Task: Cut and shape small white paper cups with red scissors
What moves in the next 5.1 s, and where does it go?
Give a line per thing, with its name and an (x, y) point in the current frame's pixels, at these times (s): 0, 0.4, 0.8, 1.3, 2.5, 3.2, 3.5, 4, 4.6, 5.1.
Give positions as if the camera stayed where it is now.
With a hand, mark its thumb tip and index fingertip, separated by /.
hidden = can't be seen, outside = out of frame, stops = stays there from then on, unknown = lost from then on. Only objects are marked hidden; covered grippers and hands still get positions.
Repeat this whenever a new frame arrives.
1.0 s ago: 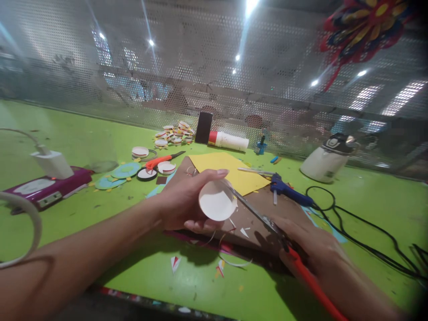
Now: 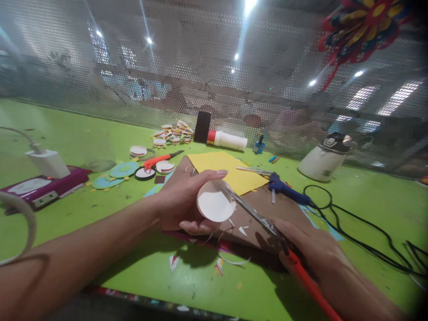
cut-down white paper cup: (216, 202) (215, 201) (212, 197) (219, 178) (221, 173) (212, 174) (214, 180) (217, 182) stops
large red-handled scissors: (284, 243) (282, 240) (282, 237) (292, 224) (285, 227) (275, 230) (276, 231) (276, 233) (280, 235) (281, 234)
left hand: (230, 170)/(223, 217) (228, 171)/(222, 215) (224, 166)/(224, 207) (221, 171)/(229, 172) (232, 180)/(225, 159) (220, 182)/(216, 163) (216, 190)/(218, 166) (219, 193)/(222, 170) (222, 195)/(226, 171) (220, 193)/(227, 169)
right hand: (282, 250)/(259, 226) (283, 247)/(261, 224) (283, 237)/(266, 221) (287, 228)/(270, 206) (278, 232)/(263, 210) (280, 238)/(263, 216) (280, 237)/(264, 220) (281, 236)/(262, 213) (286, 238)/(262, 213) (289, 237)/(264, 215)

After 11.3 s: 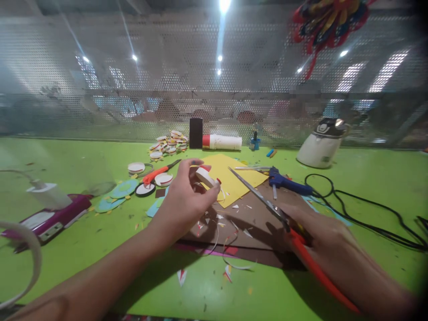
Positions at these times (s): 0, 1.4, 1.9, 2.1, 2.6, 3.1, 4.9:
cut-down white paper cup: (207, 179) (211, 197) (211, 201) (211, 206) (214, 210) (214, 210) (216, 194)
left hand: (219, 183)/(206, 165) (210, 169)/(225, 197) (205, 175)/(227, 205) (205, 177)/(228, 206) (208, 182)/(234, 213) (208, 180)/(236, 212) (204, 174)/(233, 182)
right hand: (289, 228)/(270, 217) (285, 220)/(273, 204) (285, 228)/(268, 210) (285, 230)/(269, 212) (287, 223)/(272, 206) (297, 223)/(277, 205) (287, 218)/(283, 221)

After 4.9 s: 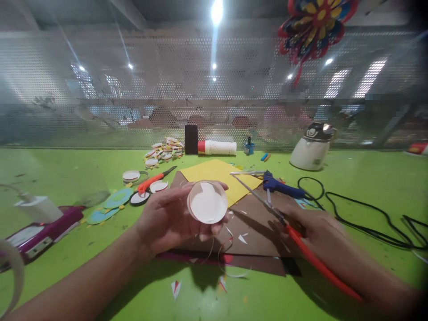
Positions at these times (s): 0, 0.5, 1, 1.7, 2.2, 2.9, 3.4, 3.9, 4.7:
cut-down white paper cup: (208, 202) (198, 189) (205, 183) (201, 185) (204, 192) stops
large red-handled scissors: (286, 226) (285, 224) (283, 222) (275, 233) (277, 238) stops
left hand: (196, 183)/(224, 190) (191, 172)/(217, 183) (213, 197)/(210, 169) (212, 195)/(200, 175) (212, 203)/(207, 186) stops

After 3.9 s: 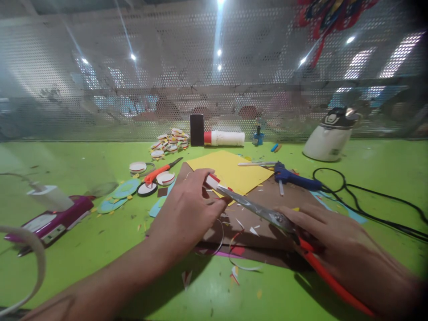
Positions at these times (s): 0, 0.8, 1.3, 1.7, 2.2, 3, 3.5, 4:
cut-down white paper cup: (215, 184) (215, 184) (215, 185) (216, 184) (213, 183) (222, 184) (219, 175) (211, 178)
large red-handled scissors: (294, 232) (293, 231) (294, 234) (295, 238) (294, 228) (292, 219) (305, 222) (318, 243)
left hand: (220, 196)/(218, 177) (219, 196)/(217, 178) (220, 198)/(217, 180) (219, 197)/(217, 179) (223, 191)/(214, 173) (234, 197)/(221, 176) (218, 187)/(226, 160) (204, 190)/(225, 167)
right hand: (292, 234)/(270, 216) (300, 236)/(274, 217) (297, 238)/(273, 220) (301, 242)/(273, 224) (294, 232)/(278, 224) (294, 224)/(277, 209) (291, 224)/(271, 202) (309, 246)/(285, 237)

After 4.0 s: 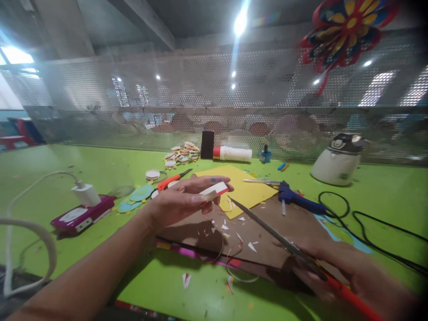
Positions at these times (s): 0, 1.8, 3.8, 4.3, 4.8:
cut-down white paper cup: (215, 191) (222, 197) stops
large red-handled scissors: (310, 263) (319, 273) stops
left hand: (209, 200)/(227, 183) (217, 213)/(238, 186) (220, 215)/(238, 186) stops
right hand: (302, 265)/(279, 254) (307, 278)/(286, 260) (308, 279)/(293, 284) unknown

